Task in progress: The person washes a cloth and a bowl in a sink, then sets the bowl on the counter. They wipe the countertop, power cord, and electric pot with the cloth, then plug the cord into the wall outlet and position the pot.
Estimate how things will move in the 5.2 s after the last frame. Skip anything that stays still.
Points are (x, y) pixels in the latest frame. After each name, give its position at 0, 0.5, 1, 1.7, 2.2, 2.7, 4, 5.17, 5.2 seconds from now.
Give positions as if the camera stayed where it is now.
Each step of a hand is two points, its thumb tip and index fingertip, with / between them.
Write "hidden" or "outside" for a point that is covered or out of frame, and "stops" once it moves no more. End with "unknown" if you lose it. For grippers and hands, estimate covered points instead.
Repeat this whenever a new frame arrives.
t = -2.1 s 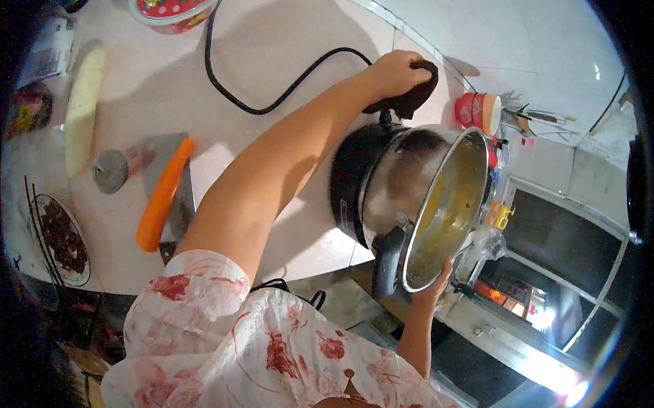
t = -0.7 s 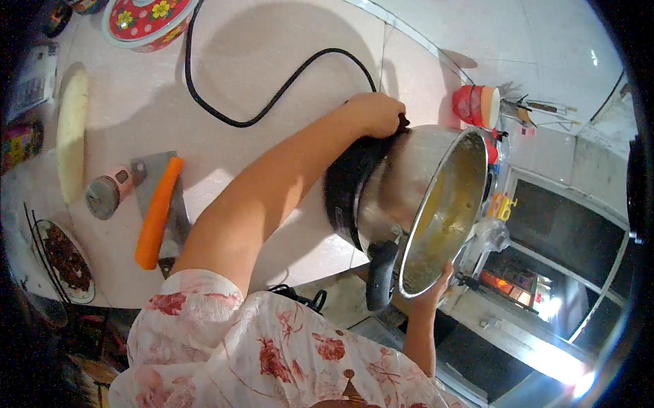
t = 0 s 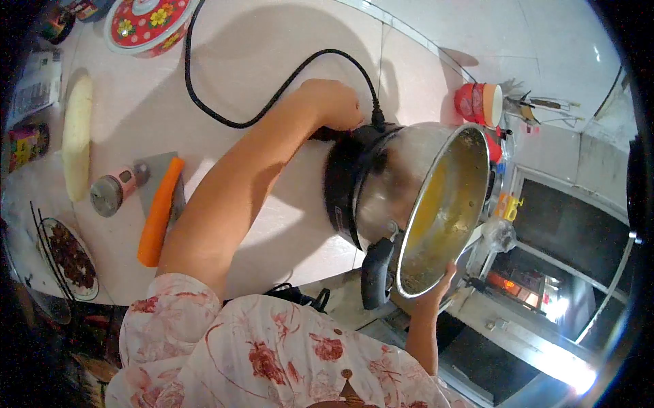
dark brown cloth: (327, 133) (319, 103) (319, 103) (319, 103) (319, 103) (319, 103) (267, 166) (228, 251) (228, 248)
black power cord: (250, 123) (253, 123) (244, 122) (131, 176) (171, 4) (124, 219) (82, 198) (113, 233) (113, 231)
steel electric pot with black base and handles: (409, 202) (410, 201) (409, 202) (424, 205) stops
left hand: (352, 113)/(344, 114) (381, 107)/(370, 109) (377, 78)/(365, 86) (357, 25)/(363, 64) (451, 150)/(399, 157) (374, 137)/(328, 150) (196, 311)/(189, 293) (229, 283)/(222, 289) (226, 281)/(220, 289)
right hand: (452, 262)/(438, 248) (454, 260)/(438, 246) (453, 260)/(437, 247) (454, 262)/(453, 242) (452, 262)/(456, 241) (454, 263)/(455, 242) (277, 219)/(282, 201) (240, 318)/(235, 315) (240, 313)/(236, 308)

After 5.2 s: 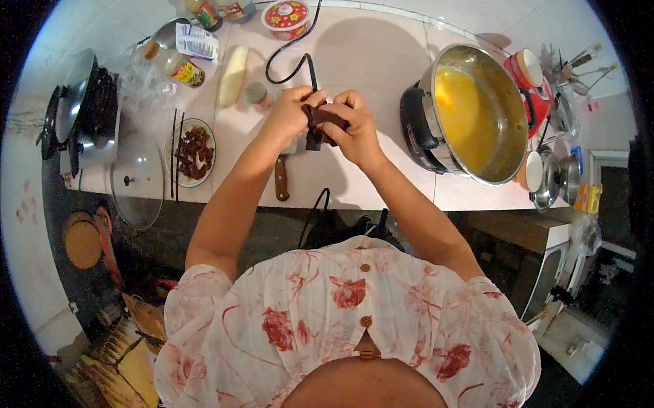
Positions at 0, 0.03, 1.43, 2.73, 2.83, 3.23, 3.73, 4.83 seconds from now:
dark brown cloth: (327, 120) (327, 120) (332, 122) (358, 134) stops
black power cord: (270, 73) (270, 73) (265, 72) (298, 11) (265, 24) outside outside outside
left hand: (324, 90)/(319, 107) (323, 90)/(318, 108) (337, 88)/(330, 102) outside outside outside/(235, 8) (244, 24)/(255, 32) (191, 253)/(195, 245)
right hand: (324, 129)/(322, 112) (325, 126)/(324, 110) (341, 130)/(329, 107) (361, 8)/outside (346, 12)/outside (319, 16)/outside outside outside

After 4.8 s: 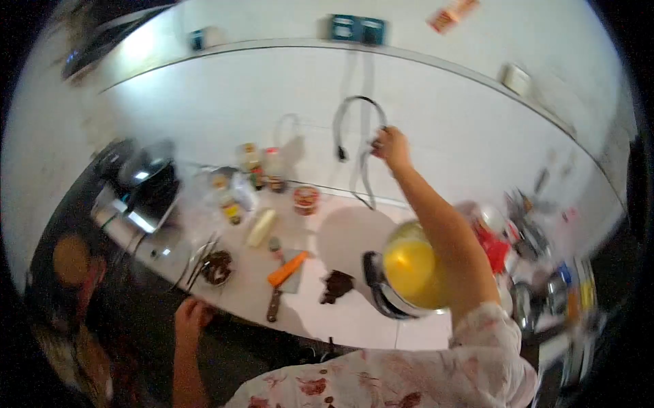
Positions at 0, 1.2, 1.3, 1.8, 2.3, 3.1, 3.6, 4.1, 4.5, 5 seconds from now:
black power cord: (368, 189) (439, 199) (438, 200) (464, 185) (480, 180) (465, 182) (465, 176) (460, 181) (477, 156) (469, 161)
left hand: (200, 304)/(204, 303) (270, 318)/(270, 318) (290, 324)/(289, 323) (342, 303)/(338, 300) (530, 222)/(537, 209) (551, 188)/(555, 176) (549, 183)/(549, 169) (537, 187)/(538, 174) (552, 227)/(553, 214) (552, 255)/(549, 237)
right hand: (378, 132)/(378, 134) (535, 141)/(532, 144) (538, 143)/(535, 146) (559, 161)/(559, 162) (563, 165)/(560, 166) (556, 199)/(560, 193) (559, 196)/(551, 194) (563, 180)/(559, 180) (557, 166)/(555, 166) (550, 166)/(551, 162)

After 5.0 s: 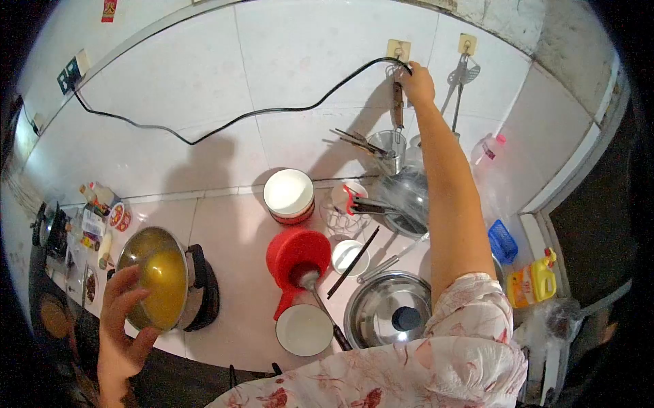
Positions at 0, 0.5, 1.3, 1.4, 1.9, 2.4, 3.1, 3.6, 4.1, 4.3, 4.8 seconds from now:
dark brown cloth: (133, 297) (133, 297) (133, 297) (133, 297) (135, 291) (153, 260) (157, 230) (163, 238) stops
steel electric pot with black base and handles: (167, 282) (167, 282) (167, 282) (167, 282) (167, 282) (167, 282) (166, 286) (150, 283) (163, 291) (203, 305) (204, 305)
left hand: (158, 335)/(142, 295) (94, 336)/(93, 324) (97, 360)/(100, 356) (103, 353)/(107, 350) (126, 308)/(128, 300) (137, 276)/(143, 269) (141, 249)/(143, 241) (110, 298)/(120, 296) (120, 324)/(131, 321) (128, 313)/(132, 315) (159, 246)/(159, 234)
right hand: (407, 74)/(411, 66) (449, 101)/(448, 92) (177, 372)/(175, 368) (180, 368)/(179, 365) (194, 352)/(192, 346) (188, 349)/(195, 341) (147, 323)/(162, 319) (164, 322)/(181, 321) (183, 313)/(200, 313) (190, 314)/(207, 315) (191, 314)/(207, 315)

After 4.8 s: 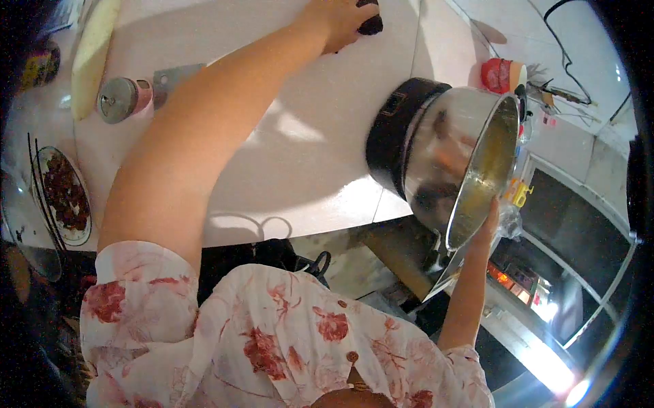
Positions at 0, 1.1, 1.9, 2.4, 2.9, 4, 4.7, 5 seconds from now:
dark brown cloth: (368, 20) (437, 87) (375, 160) (432, 66) (392, 139) (364, 167) (357, 162) (385, 174)
steel electric pot with black base and handles: (447, 161) (444, 160) (445, 156) (442, 154) (447, 152) (442, 148) (443, 151) (442, 154)
left hand: (357, 31)/(372, 9) (423, 82)/(445, 89) (365, 188)/(386, 177) (441, 75)/(441, 61) (396, 156)/(404, 130) (375, 147)/(376, 144) (360, 175)/(363, 157) (393, 191)/(378, 158)

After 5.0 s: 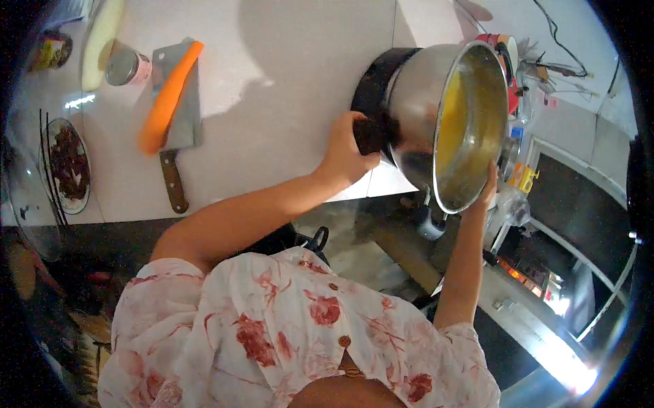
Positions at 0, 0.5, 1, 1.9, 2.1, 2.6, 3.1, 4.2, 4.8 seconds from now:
dark brown cloth: (370, 135) (379, 96) (392, 84) (424, 33) (399, 4) outside (393, 8) (407, 48) (360, 74)
left hand: (378, 149)/(361, 118) (381, 112)/(370, 94) (379, 92)/(377, 82) (437, 37)/(438, 29) (415, 1)/outside outside (383, 27)/(402, 16) (403, 45)/(416, 41) (349, 85)/(360, 67)

